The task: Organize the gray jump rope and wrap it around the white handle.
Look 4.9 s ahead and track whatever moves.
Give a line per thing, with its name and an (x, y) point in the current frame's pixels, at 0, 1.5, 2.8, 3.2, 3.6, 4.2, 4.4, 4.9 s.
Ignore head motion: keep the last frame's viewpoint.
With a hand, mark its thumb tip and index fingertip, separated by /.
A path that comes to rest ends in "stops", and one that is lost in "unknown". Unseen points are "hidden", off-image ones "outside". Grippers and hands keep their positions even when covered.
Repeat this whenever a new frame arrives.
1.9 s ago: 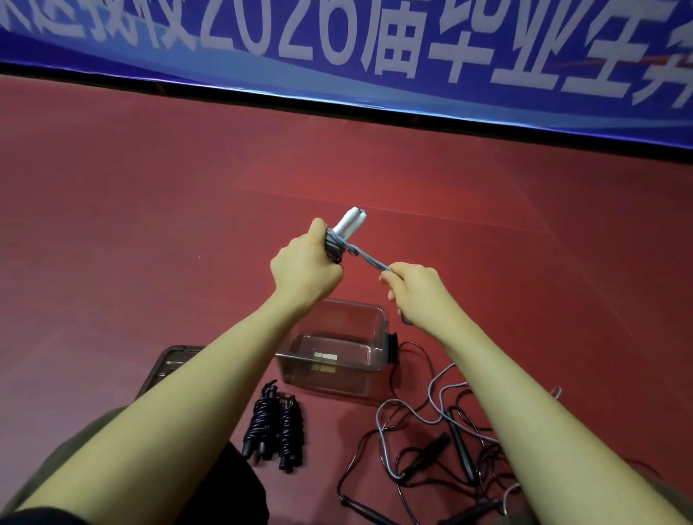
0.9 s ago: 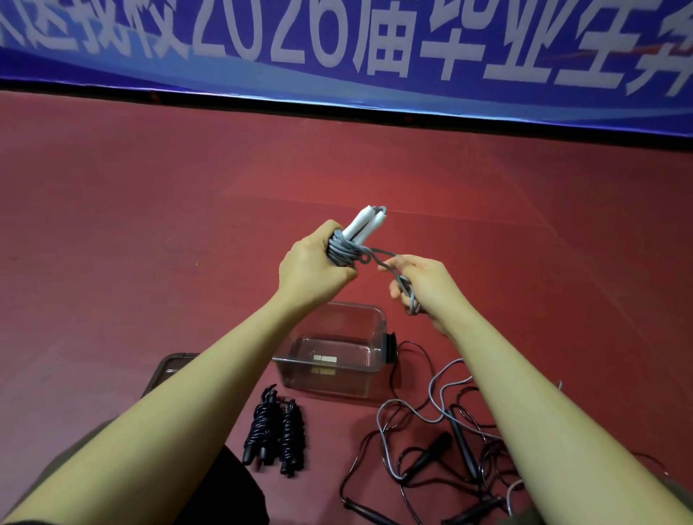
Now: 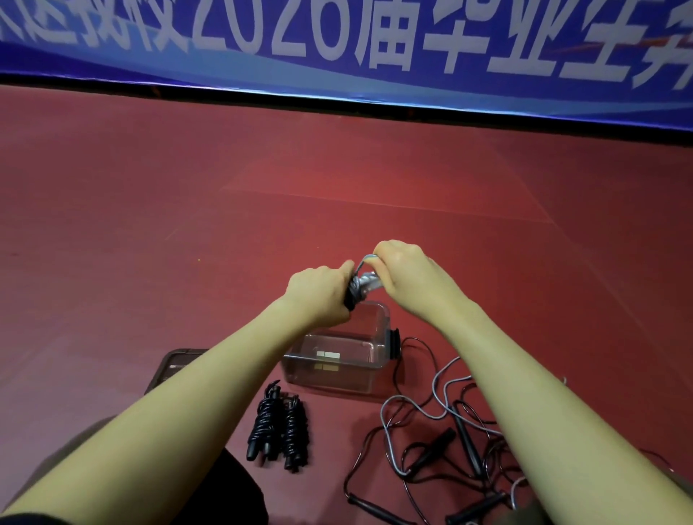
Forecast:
gray jump rope with white handles: (356, 288) (374, 332) (363, 254) (362, 249) (370, 254) (398, 243) (383, 243) (377, 260)
left hand: (350, 296)/(346, 275) (358, 330)/(386, 319) (344, 263)/(358, 223) (347, 266)/(352, 233) (360, 272)/(365, 242) (383, 263)/(382, 202) (369, 265)/(362, 210) (387, 290)/(383, 227)
right hand: (367, 254)/(377, 263) (376, 279)/(403, 282) (390, 261)/(373, 262) (393, 255)/(383, 248) (412, 267)/(400, 257) (414, 243)/(414, 238) (395, 247)/(396, 239) (395, 239)/(400, 218)

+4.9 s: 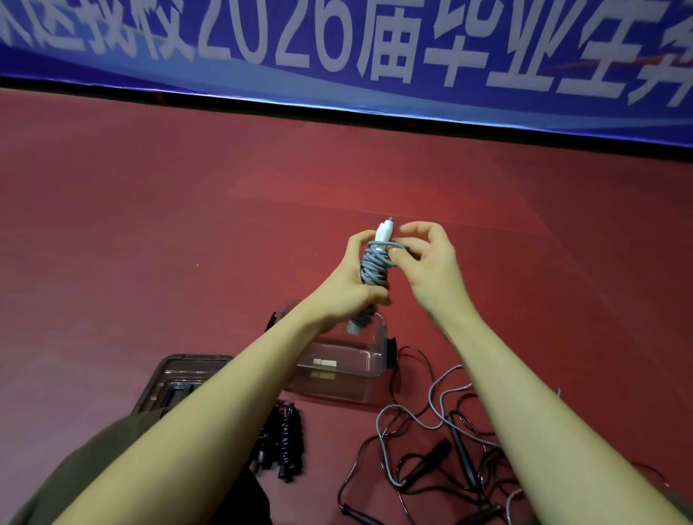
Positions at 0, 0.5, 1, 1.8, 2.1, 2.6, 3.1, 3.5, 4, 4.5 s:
gray jump rope with white handles: (375, 270) (381, 265) (377, 254) (382, 248) (385, 251) (382, 251) (387, 254) (385, 259) (383, 257) (373, 258)
left hand: (384, 299)/(381, 237) (388, 285)/(392, 244) (379, 261)/(373, 236) (370, 274)/(371, 238) (374, 261)/(369, 221) (379, 262)/(372, 232) (370, 274)/(375, 242) (370, 276)/(374, 250) (401, 245)/(394, 247) (391, 248)/(381, 240)
right hand: (392, 249)/(398, 228) (394, 256)/(405, 246) (377, 244)/(380, 241) (391, 240)/(396, 242) (392, 239)/(397, 247) (390, 247)/(390, 240) (390, 259)/(403, 250) (389, 256)/(403, 250) (397, 257)/(404, 249) (397, 260)/(400, 251)

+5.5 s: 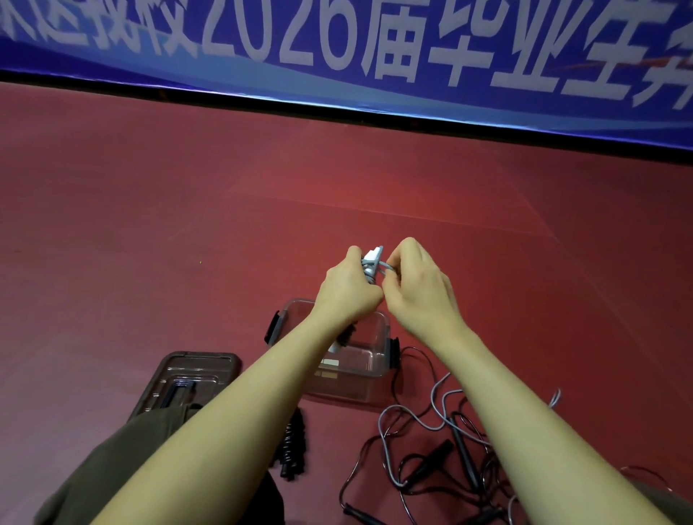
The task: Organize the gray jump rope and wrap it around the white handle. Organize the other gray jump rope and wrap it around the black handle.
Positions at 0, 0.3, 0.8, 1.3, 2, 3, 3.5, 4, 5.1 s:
gray jump rope with white handles: (369, 271) (372, 282) (389, 293) (400, 286) (335, 327) (317, 443) (310, 439) stops
gray jump rope with black handles: (434, 423) (434, 423) (434, 423) (434, 423) (434, 423) (434, 423) (434, 423) (445, 417) (449, 309)
left hand: (374, 283)/(363, 273) (370, 302)/(372, 289) (373, 297)/(375, 287) (403, 286)/(401, 262) (343, 311)/(344, 296) (321, 418)/(312, 406) (360, 416)/(353, 424) (428, 412)/(439, 395) (446, 256)/(441, 264)
right hand: (395, 268)/(395, 266) (393, 256)/(388, 241) (411, 241)/(416, 265) (414, 258)/(407, 263) (357, 326)/(343, 317) (337, 434)/(321, 423) (387, 415)/(375, 411) (438, 417)/(438, 410) (424, 311)/(427, 288)

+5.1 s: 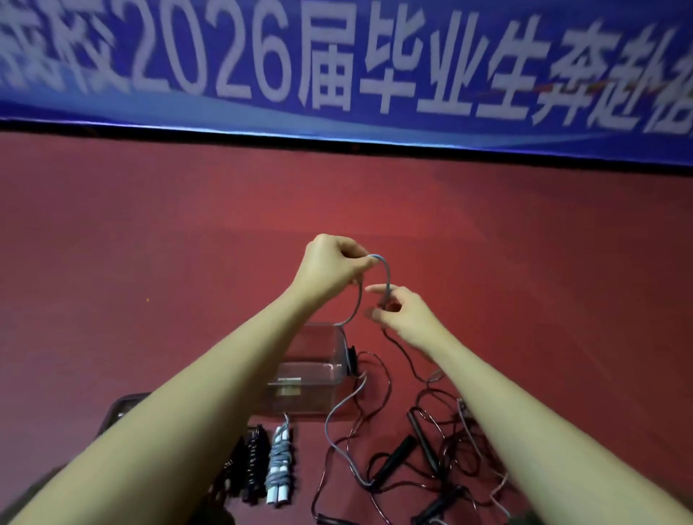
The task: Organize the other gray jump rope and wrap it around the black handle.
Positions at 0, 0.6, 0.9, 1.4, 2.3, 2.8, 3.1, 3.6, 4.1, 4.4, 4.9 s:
gray jump rope with black handles: (379, 303) (354, 273) (352, 269) (343, 273) (332, 293) (328, 286) (318, 291) (311, 290) (304, 292) (321, 295) (328, 302)
left hand: (374, 259)/(370, 266) (359, 283)/(360, 279) (361, 270)/(360, 281) (325, 220)/(332, 243) (334, 242)/(330, 262) (341, 283)/(338, 294) (324, 251)/(324, 270) (305, 235)/(305, 258) (297, 238)/(307, 252) (312, 294)/(313, 295) (293, 265)/(306, 251)
right hand: (364, 310)/(365, 290) (373, 211)/(365, 223) (377, 213)/(366, 221) (333, 288)/(337, 304) (330, 310)/(330, 316) (342, 244)/(331, 254) (334, 285)/(327, 279) (327, 288)/(315, 287) (311, 277)/(319, 288) (338, 248)/(339, 261) (343, 247)/(347, 264)

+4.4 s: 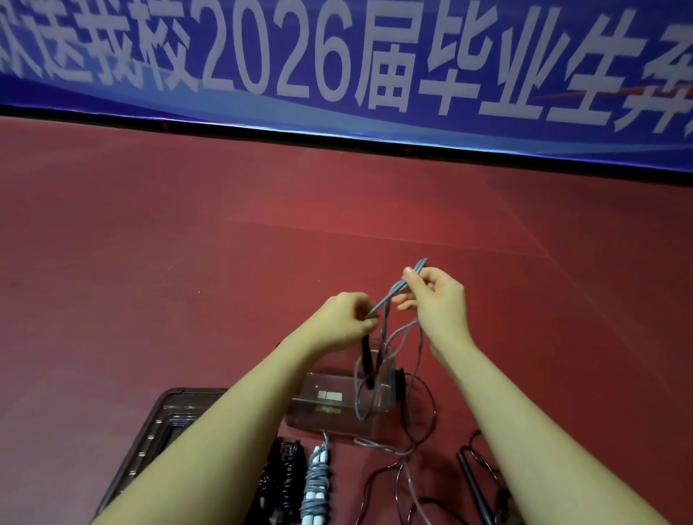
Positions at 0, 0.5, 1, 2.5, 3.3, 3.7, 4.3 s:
gray jump rope with black handles: (387, 325) (396, 336) (393, 337) (391, 323) (375, 322) (377, 323) (389, 307)
left hand: (373, 319)/(374, 320) (356, 286)/(374, 273) (404, 299)/(404, 282) (369, 248)/(377, 267) (348, 248)/(358, 263) (345, 252)/(355, 270) (394, 303)/(390, 294)
right hand: (407, 271)/(409, 286) (414, 271)/(418, 291) (413, 263)/(418, 283) (392, 314)/(372, 298) (396, 316)/(380, 308) (376, 303)/(381, 315) (403, 274)/(404, 292)

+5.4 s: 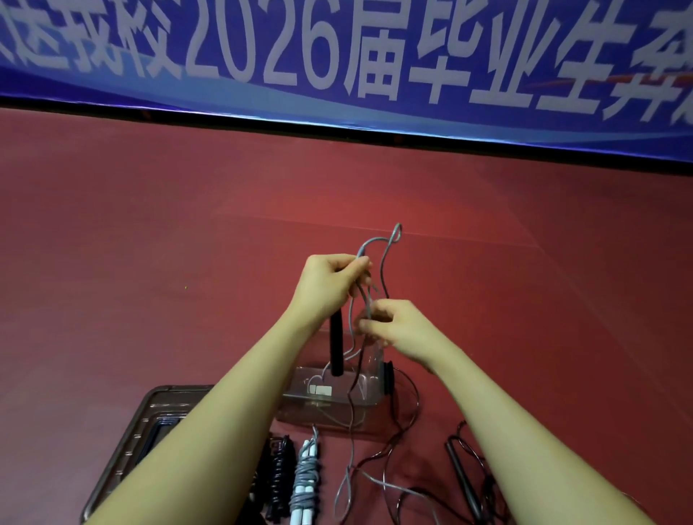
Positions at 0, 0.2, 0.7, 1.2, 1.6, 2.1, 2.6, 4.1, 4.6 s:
gray jump rope with black handles: (363, 317) (365, 322) (363, 333) (373, 333) (364, 330) (377, 334) (365, 342) (360, 338) (371, 337)
left hand: (363, 257)/(370, 272) (359, 274)/(369, 276) (373, 277)/(370, 289) (378, 308)/(374, 320) (369, 264)/(368, 282) (389, 303)/(389, 288) (384, 304)/(377, 311) (366, 257)/(371, 274) (372, 288)/(381, 290)
right hand: (359, 323)/(359, 327) (379, 283)/(374, 291) (374, 311)/(370, 313) (412, 263)/(408, 258) (366, 329)/(364, 325) (406, 263)/(396, 275) (439, 251)/(432, 257) (360, 321)/(357, 323) (407, 267)/(405, 275)

